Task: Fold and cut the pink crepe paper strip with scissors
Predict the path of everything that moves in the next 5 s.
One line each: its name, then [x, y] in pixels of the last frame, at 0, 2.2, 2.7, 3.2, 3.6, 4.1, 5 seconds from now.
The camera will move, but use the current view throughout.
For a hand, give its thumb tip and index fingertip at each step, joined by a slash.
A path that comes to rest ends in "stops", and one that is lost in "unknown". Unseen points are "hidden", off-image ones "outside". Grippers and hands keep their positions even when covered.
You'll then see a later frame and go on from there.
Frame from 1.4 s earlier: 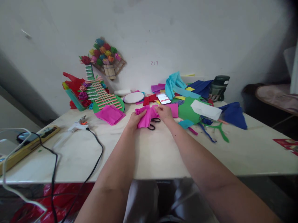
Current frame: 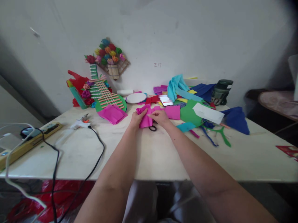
pink crepe paper piece: [144, 116] [146, 111] [120, 106] [113, 111] stops
pink crepe paper piece: [151, 114] [155, 109] [155, 109] [156, 108] [165, 106] [150, 110] [139, 114]
left hand: [147, 110]/[147, 110] [143, 110]/[142, 113] [115, 106]/[118, 109] [108, 111]/[98, 110] [133, 106]/[133, 108] [144, 109]/[140, 113] [134, 111]/[132, 108]

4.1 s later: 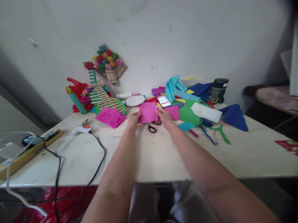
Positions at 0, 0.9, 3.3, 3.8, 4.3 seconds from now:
black-handled scissors: [153, 126] [152, 127] hidden [166, 105] [166, 107]
pink crepe paper piece: [149, 112] [138, 117] [133, 117] stops
pink crepe paper strip: [171, 113] [171, 113] [159, 112] [156, 113] [161, 120]
left hand: [143, 111]/[140, 115] [133, 114]/[131, 111] [147, 117]/[145, 118] [144, 117]/[143, 117] [148, 122]/[147, 121]

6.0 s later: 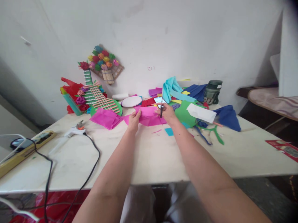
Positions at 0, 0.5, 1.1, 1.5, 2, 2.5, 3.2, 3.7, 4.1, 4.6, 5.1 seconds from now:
black-handled scissors: [162, 107] [163, 107] [158, 116] [156, 118] stops
pink crepe paper strip: [149, 116] [150, 119] [149, 122] [148, 123] [148, 124] [149, 124] stops
left hand: [142, 110]/[143, 112] [144, 114]/[145, 117] [144, 116]/[144, 117] [144, 116]/[145, 118] [145, 117]/[145, 119] stops
right hand: [154, 110]/[156, 105] [156, 109]/[160, 106] [154, 121]/[155, 117] [154, 124]/[154, 120] [153, 126]/[154, 120] stops

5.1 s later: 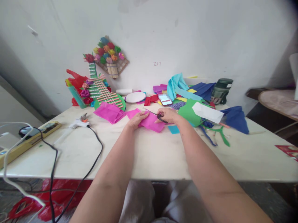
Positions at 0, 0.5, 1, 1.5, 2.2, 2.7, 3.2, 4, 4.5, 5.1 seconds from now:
black-handled scissors: [157, 115] [157, 115] [157, 115] [157, 116] [157, 116] [158, 116] [157, 116] [164, 108] stops
left hand: [150, 114]/[150, 115] [150, 115]/[151, 116] [150, 115]/[150, 116] [150, 115]/[150, 116] [150, 115]/[151, 116] [151, 115]/[151, 117] [150, 115]/[151, 116] [145, 110]/[147, 110] [148, 115]/[148, 115] [147, 113]/[147, 113]
right hand: [155, 122]/[158, 118] [154, 123]/[157, 117] [154, 122]/[157, 118] [155, 122]/[157, 118] [154, 123]/[157, 118] [155, 123]/[158, 118] [154, 121]/[158, 118] [158, 115]/[162, 109] [159, 112]/[161, 106] [160, 110]/[161, 105]

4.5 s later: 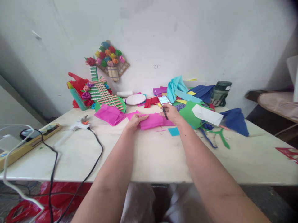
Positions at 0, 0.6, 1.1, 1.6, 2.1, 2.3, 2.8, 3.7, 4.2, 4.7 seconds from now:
black-handled scissors: [164, 110] [164, 109] [162, 109] [165, 112] [167, 114] [169, 116] [170, 117] stops
right hand: [159, 114]/[161, 109] [159, 113]/[161, 108] [159, 113]/[160, 108] [158, 114]/[161, 113] [163, 118]/[164, 116] [166, 121]/[167, 119] [167, 123]/[167, 120] [168, 126]/[169, 122] stops

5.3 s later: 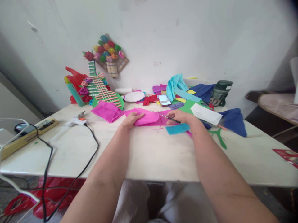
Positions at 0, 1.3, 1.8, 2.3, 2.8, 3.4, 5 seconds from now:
black-handled scissors: [168, 117] [166, 117] [167, 116] [173, 108] [179, 114] [178, 120] [180, 120]
pink crepe paper strip: [148, 118] [148, 118] [148, 118] [147, 117] [142, 113] [139, 112] [139, 114]
left hand: [145, 115]/[144, 116] [145, 115]/[144, 116] [145, 115]/[143, 118] [143, 112]/[143, 113] [136, 108]/[135, 107] [134, 108]/[131, 108] [134, 109]/[134, 112]
right hand: [166, 124]/[167, 121] [164, 124]/[165, 120] [162, 122]/[166, 119] [169, 111]/[173, 110] [179, 114]/[182, 112] [178, 115]/[181, 112] [145, 113]/[143, 112]

